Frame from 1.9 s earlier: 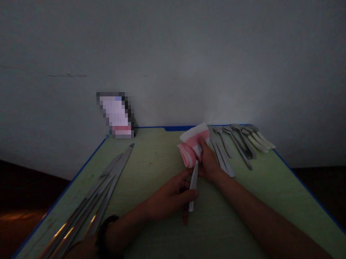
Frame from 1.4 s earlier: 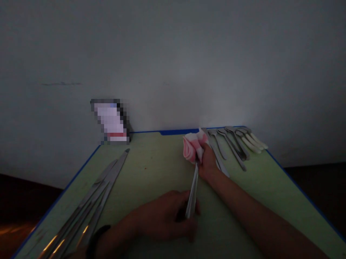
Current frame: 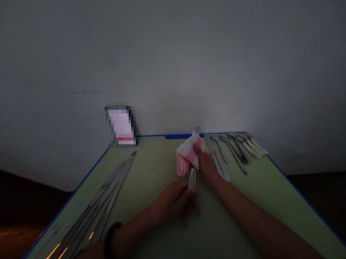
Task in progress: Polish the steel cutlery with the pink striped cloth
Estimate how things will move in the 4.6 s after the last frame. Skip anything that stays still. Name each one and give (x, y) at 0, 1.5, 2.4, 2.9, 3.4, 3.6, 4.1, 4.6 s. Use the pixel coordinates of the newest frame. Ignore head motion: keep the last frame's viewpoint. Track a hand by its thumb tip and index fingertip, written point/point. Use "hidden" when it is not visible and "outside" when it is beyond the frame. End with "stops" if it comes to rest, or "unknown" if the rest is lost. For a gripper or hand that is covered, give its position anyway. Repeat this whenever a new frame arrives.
pink and white striped cloth: (189, 153) (184, 156) (187, 152) (188, 152) (208, 134) (187, 154) (209, 133) (198, 141)
steel table knife: (192, 175) (188, 174) (189, 173) (187, 170) (199, 161) (205, 136) (201, 158) (190, 166)
left hand: (197, 190)/(195, 200) (193, 183)/(189, 191) (193, 182)/(193, 189) (188, 174)/(190, 178) (189, 178)/(192, 187) (186, 175)/(185, 184) (190, 178)/(191, 190) (185, 173)/(189, 181)
right hand: (196, 148)/(195, 159) (192, 150)/(185, 158) (198, 146)/(189, 154) (199, 147)/(192, 158) (221, 130)/(214, 148) (197, 148)/(195, 167) (217, 130)/(217, 148) (205, 137)/(204, 154)

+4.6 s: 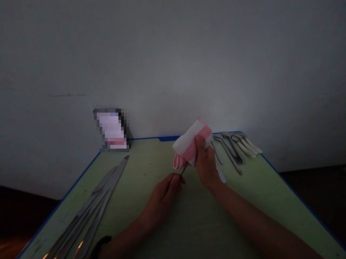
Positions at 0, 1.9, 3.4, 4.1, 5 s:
pink and white striped cloth: (191, 143) (203, 136) (175, 162) (211, 131) (209, 130)
steel table knife: (184, 169) (193, 163) (192, 142) (200, 164) (200, 160)
left hand: (179, 177)/(184, 185) (180, 177)/(180, 192) (178, 177)/(173, 195) (187, 189)/(190, 197) (183, 179)/(185, 188)
right hand: (198, 139)/(198, 156) (218, 129)/(211, 146) (184, 154)/(179, 167) (221, 127)/(213, 140) unknown

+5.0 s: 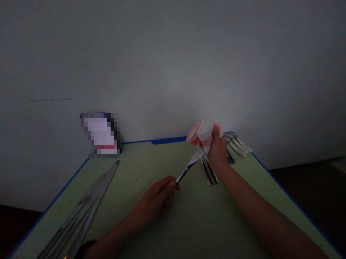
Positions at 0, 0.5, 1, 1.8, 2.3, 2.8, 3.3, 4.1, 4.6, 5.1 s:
pink and white striped cloth: (200, 132) (199, 132) (175, 149) (178, 155) (173, 151) (172, 146) (176, 153) (182, 166) (180, 172) (188, 163)
steel table knife: (191, 163) (189, 159) (173, 170) (178, 192) (173, 192) (172, 195) (149, 194) (172, 197) (175, 201) (156, 197)
left hand: (175, 183)/(177, 192) (173, 179)/(176, 188) (168, 175)/(170, 183) (182, 200)/(178, 211) (180, 205)/(178, 215) (178, 208)/(177, 218) (151, 211)/(150, 219) (177, 211)/(172, 223) (179, 216)/(177, 222) (147, 219)/(141, 226)

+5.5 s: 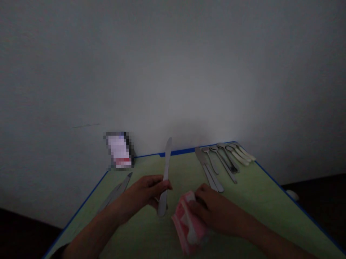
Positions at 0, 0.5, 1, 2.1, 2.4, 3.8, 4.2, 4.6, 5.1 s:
pink and white striped cloth: (189, 222) (193, 222) (193, 222) (193, 222) (193, 222) (193, 222) (167, 208) stops
steel table knife: (165, 177) (195, 166) (200, 170) (202, 172) (203, 171) (200, 175) stops
left hand: (170, 184)/(169, 191) (204, 172)/(199, 177) (208, 177)/(204, 181) (205, 172)/(204, 184) (205, 170)/(205, 183) (189, 173)/(191, 165) (126, 192)/(122, 190) (116, 204)/(109, 207) (114, 204)/(108, 207)
right hand: (191, 200)/(192, 206) (215, 182)/(210, 176) (215, 183)/(210, 177) (214, 185)/(206, 175) (213, 185)/(206, 175) (209, 195)/(201, 186) (159, 211)/(159, 207) (161, 206)/(156, 202) (161, 207)/(156, 201)

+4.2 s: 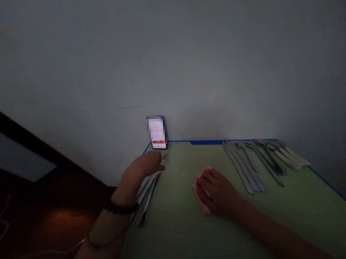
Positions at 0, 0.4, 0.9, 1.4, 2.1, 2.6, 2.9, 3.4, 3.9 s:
pink and white striped cloth: (201, 191) (199, 188) (200, 188) (206, 177) (206, 176) (208, 177) (211, 174) (216, 152) (218, 165)
steel table knife: hidden (142, 195) (145, 192) (165, 192) (183, 194) (185, 188) (192, 172) (191, 164) (211, 159)
left hand: (165, 169)/(161, 166) (156, 176)/(150, 178) (155, 176)/(150, 178) (180, 161)/(172, 167) (172, 182)/(168, 187) (189, 193)/(182, 188) (194, 185)/(193, 187) (195, 167)/(197, 171) (208, 170)/(211, 165)
right hand: (198, 192)/(196, 188) (199, 188)/(194, 183) (199, 188)/(193, 182) (207, 175)/(208, 165) (208, 173)/(208, 165) (214, 167)/(212, 163) (221, 162)/(226, 159) (230, 155)/(227, 154) (225, 162)/(223, 163)

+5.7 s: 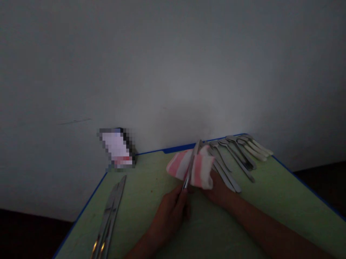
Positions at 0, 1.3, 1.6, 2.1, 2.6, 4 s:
pink and white striped cloth: hidden (189, 162) (189, 165) (189, 167) (185, 175) (185, 169)
steel table knife: (189, 175) (185, 186) (191, 190) (193, 191) (191, 196) (190, 193)
left hand: (188, 190)/(192, 195) (189, 195)/(188, 187) (199, 212)/(196, 224) (199, 214)/(196, 226) (199, 206)/(202, 215) (193, 206)/(194, 182)

